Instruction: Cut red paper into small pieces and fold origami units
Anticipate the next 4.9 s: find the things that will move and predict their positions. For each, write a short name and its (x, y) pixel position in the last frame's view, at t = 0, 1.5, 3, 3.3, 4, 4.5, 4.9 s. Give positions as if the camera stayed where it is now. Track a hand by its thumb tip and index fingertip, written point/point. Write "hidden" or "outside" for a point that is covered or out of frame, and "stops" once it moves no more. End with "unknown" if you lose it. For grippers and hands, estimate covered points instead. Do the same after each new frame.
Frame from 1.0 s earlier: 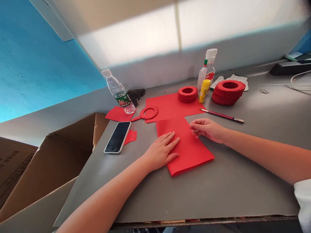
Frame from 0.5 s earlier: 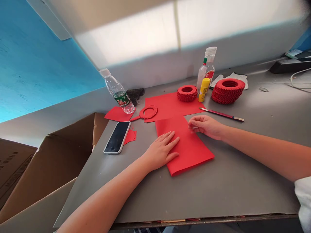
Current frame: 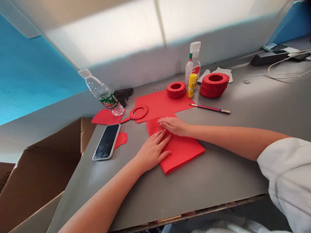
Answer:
folded red paper sheet: (175, 144) (175, 141) (175, 143) (175, 142) (174, 143) (174, 140) (172, 137)
right hand: (160, 124)/(156, 125) (180, 116)/(180, 114) (163, 124)/(164, 125) (157, 131)/(153, 130) (156, 136)/(151, 128) (156, 134)/(153, 130) (157, 137)/(154, 133)

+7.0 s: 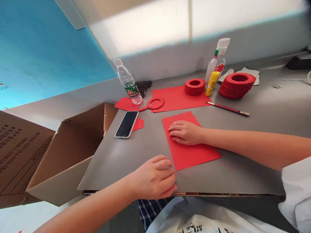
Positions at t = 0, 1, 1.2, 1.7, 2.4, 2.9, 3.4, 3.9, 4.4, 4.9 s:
folded red paper sheet: (189, 139) (184, 136) (184, 136) (182, 132) (194, 141) (193, 140) (190, 140) stops
left hand: (174, 182)/(176, 174) (177, 158)/(177, 136) (178, 162)/(178, 136) (177, 150)/(178, 138) (188, 157)/(187, 146) (188, 149)/(188, 135) (187, 149)/(187, 135) (187, 150)/(186, 132) stops
right hand: (175, 138)/(170, 136) (210, 153)/(199, 153) (211, 152)/(198, 150) (208, 146)/(195, 141) (199, 123)/(201, 124) (192, 121)/(186, 115) (188, 130)/(181, 122) stops

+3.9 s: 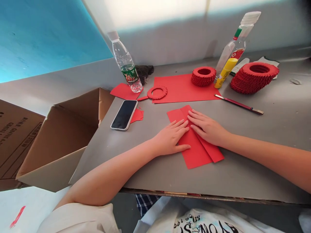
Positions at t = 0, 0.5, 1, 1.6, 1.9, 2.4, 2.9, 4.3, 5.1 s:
left hand: (190, 148)/(190, 129) (190, 148)/(189, 128) (190, 148)/(191, 128) (191, 150)/(190, 128) (191, 149)/(189, 128) (191, 149)/(191, 129) (191, 149)/(191, 128) (198, 149)/(193, 129) (202, 150)/(192, 129)
right hand: (194, 126)/(186, 118) (193, 126)/(187, 117) (194, 125)/(187, 117) (191, 124)/(184, 115) (190, 125)/(183, 116) (189, 126)/(182, 117) (190, 126)/(182, 116) (194, 134)/(185, 122) unknown

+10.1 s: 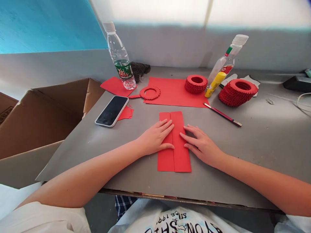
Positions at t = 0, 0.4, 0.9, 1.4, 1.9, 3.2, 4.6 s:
left hand: (175, 149)/(174, 125) (175, 151)/(173, 126) (177, 154)/(174, 125) (177, 153)/(177, 126) (177, 156)/(177, 127) (173, 157)/(175, 124) (178, 158)/(176, 127)
right hand: (187, 144)/(180, 135) (189, 144)/(180, 134) (188, 145)/(180, 135) (188, 145)/(180, 135) (184, 150)/(177, 136) (177, 146)/(176, 147) (190, 144)/(182, 131)

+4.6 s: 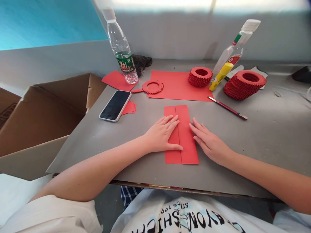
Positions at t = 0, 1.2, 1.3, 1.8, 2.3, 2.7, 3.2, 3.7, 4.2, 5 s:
right hand: (194, 137)/(187, 124) (192, 141)/(187, 129) (193, 142)/(187, 128) (195, 147)/(187, 137) (206, 173)/(195, 169) (195, 154)/(188, 138) (195, 154)/(188, 137) (201, 173)/(193, 161) (194, 132)/(187, 127) (191, 132)/(188, 121)

